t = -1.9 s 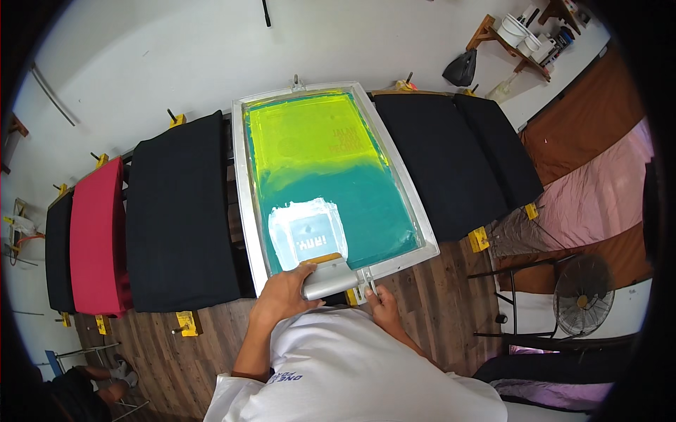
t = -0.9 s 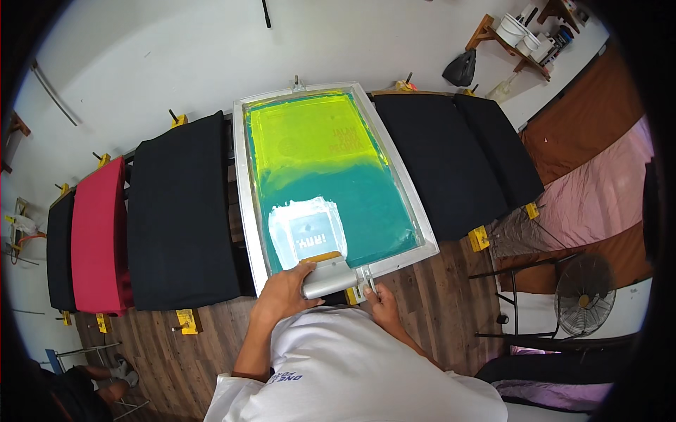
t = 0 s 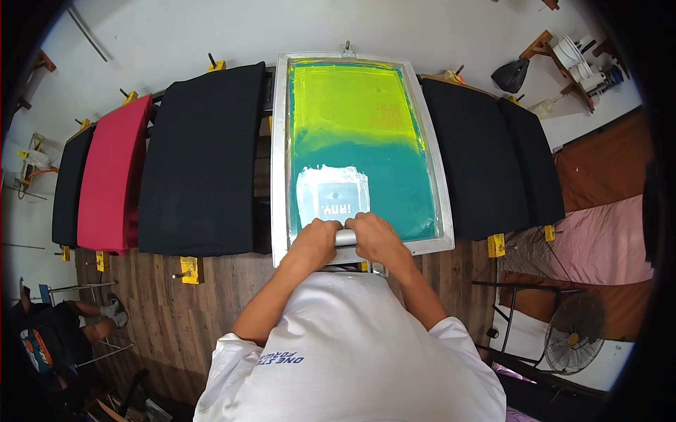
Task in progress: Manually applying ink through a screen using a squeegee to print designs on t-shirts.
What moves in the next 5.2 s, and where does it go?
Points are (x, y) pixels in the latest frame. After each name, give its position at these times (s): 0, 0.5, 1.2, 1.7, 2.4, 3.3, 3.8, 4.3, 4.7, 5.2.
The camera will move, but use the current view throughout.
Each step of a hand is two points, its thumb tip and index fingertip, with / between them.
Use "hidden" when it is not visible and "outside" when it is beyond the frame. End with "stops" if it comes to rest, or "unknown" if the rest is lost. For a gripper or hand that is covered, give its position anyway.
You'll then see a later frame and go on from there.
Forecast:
squeegee with silver metal handle: (343, 236) (339, 210) (341, 220) (325, 185) (337, 234) (346, 249) (340, 203) (345, 225) (347, 218) (342, 195)
left hand: (325, 244)/(337, 230) (322, 219)/(337, 202) (322, 228)/(337, 206) (308, 193)/(321, 179) (319, 240)/(333, 224) (326, 252)/(341, 236) (323, 209)/(336, 194) (325, 230)/(339, 215) (326, 230)/(340, 207) (325, 206)/(337, 193)
right hand: (360, 239)/(351, 229) (358, 216)/(345, 202) (358, 224)/(347, 209) (344, 187)/(334, 176) (358, 232)/(345, 221) (366, 248)/(353, 235) (358, 204)/(346, 191) (363, 225)/(349, 213) (363, 226)/(353, 208) (360, 202)/(347, 190)

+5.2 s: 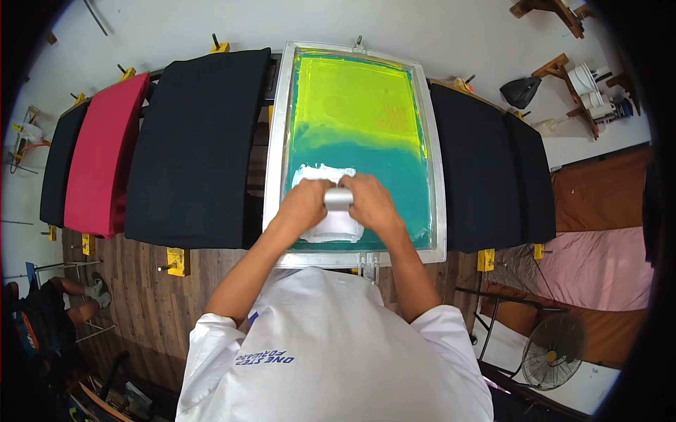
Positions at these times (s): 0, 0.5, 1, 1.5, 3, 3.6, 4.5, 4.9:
squeegee with silver metal handle: (338, 197) (335, 246) (338, 195) (335, 189) hidden (340, 172) (343, 172) (335, 171)
left hand: (320, 207)/(333, 194) (313, 264)/(331, 234) (318, 203)/(333, 187) (315, 196)/(330, 180) unknown
right hand: (356, 206)/(344, 192) (352, 256)/(341, 237) (354, 200)/(345, 188) (354, 193)/(343, 180) (310, 230)/(319, 231) (309, 228)/(319, 228) (319, 232)/(327, 232) (386, 208)/(388, 213)

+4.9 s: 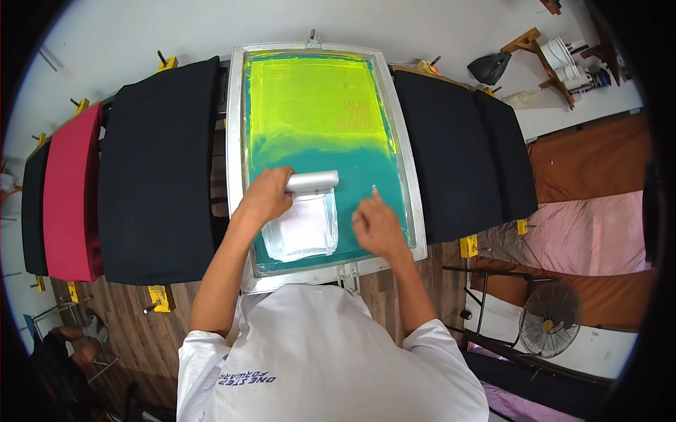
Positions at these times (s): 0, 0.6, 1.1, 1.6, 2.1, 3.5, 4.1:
squeegee with silver metal handle: (300, 184) (302, 189) (304, 189) (306, 189) (305, 188) (311, 194) (315, 236)
left hand: (285, 194)/(291, 180) (289, 198)/(293, 185) (286, 201)/(295, 187) (289, 202)/(295, 187) (288, 199)/(295, 186) (289, 205)/(300, 193) (296, 252)/(311, 225)
right hand: (359, 216)/(362, 220) (408, 156)/(403, 164) (406, 157)/(400, 165) (409, 156)/(403, 162) (417, 151)/(413, 151) (328, 204)/(322, 172) (338, 251)/(320, 226)

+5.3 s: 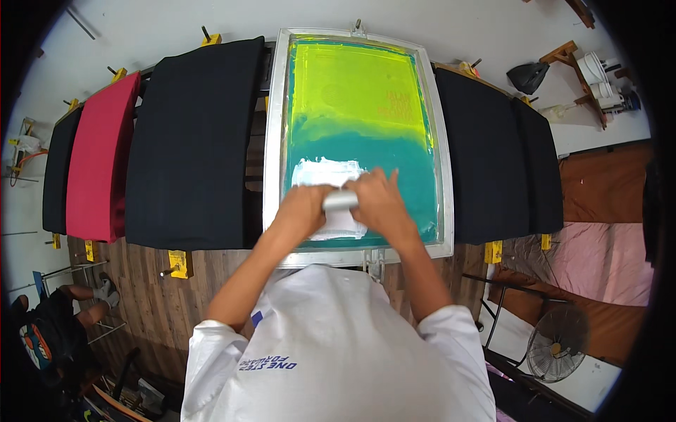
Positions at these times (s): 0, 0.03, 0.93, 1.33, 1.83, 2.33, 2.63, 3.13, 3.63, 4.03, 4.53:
squeegee with silver metal handle: (339, 200) (339, 191) (336, 202) (336, 179) (338, 193) (336, 195) (335, 185) (337, 232) (335, 249) stops
left hand: (317, 213)/(333, 195) (317, 204)/(333, 187) (313, 213)/(333, 192) (318, 187)/(333, 174) (312, 201)/(332, 181) (313, 205)/(331, 181) (314, 192)/(329, 176) (316, 249)/(335, 217) (314, 274)/(331, 240) (298, 289)/(296, 263) (274, 298)/(276, 305)
right hand: (359, 207)/(348, 190) (358, 198)/(348, 182) (357, 210)/(345, 191) (356, 184)/(348, 172) (357, 202)/(347, 179) (358, 203)/(346, 176) (351, 188)/(342, 175) (355, 238)/(346, 218) (354, 266)/(345, 237) (358, 277)/(351, 244) (369, 269)/(350, 254)

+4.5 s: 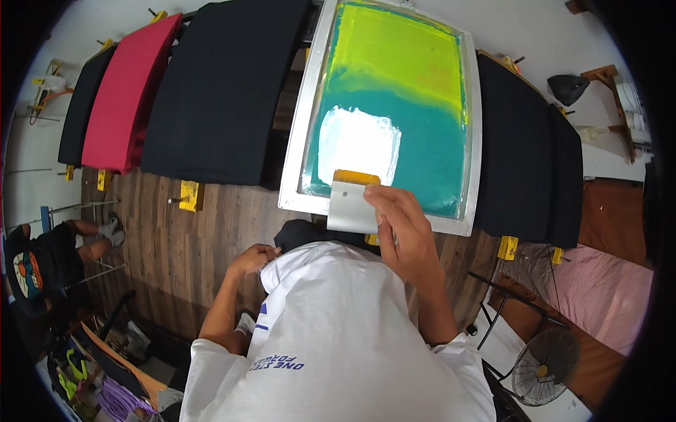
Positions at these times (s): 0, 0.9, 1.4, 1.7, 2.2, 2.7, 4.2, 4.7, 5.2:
left hand: (279, 250)/(279, 258) (284, 268)/(276, 265) (288, 263)/(277, 258) (286, 260)/(275, 254) (287, 252)/(276, 244) (292, 242)/(280, 239) (288, 242)/(284, 231) (282, 236)/(277, 226) (278, 231)/(273, 224)
right hand: (385, 221)/(369, 198) (295, 224)/(276, 210) (287, 223)/(272, 203) (286, 226)/(266, 205) (288, 225)/(265, 203) (289, 228)/(261, 211) (280, 199)/(269, 177) (280, 203)/(267, 179) (282, 218)/(268, 190)

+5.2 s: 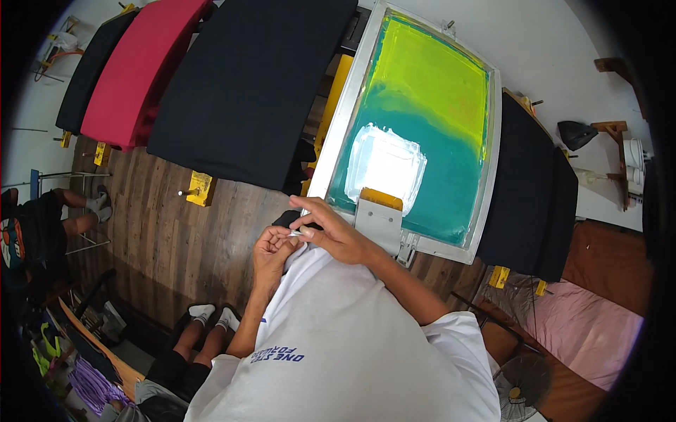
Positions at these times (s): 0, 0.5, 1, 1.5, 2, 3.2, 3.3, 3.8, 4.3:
squeegee with silver metal handle: (379, 222) (379, 222) (379, 222) (377, 220) (377, 220) (397, 163) (397, 158) (379, 220) (386, 172)
left hand: (294, 239)/(290, 231) (283, 232)/(284, 231) (270, 228)/(267, 224) (252, 227)/(246, 230) (264, 214)/(260, 216) (378, 164)/(389, 156) (379, 160)/(392, 150) (359, 218)/(379, 199) (364, 172)/(385, 162)
right hand: (306, 229)/(294, 198) (300, 254)/(279, 226) (375, 221)/(360, 185) (372, 254)/(359, 230) (365, 256)/(347, 231) (412, 175)/(405, 159) (412, 169)/(406, 154) (396, 226)/(390, 201) (401, 185)/(395, 166)

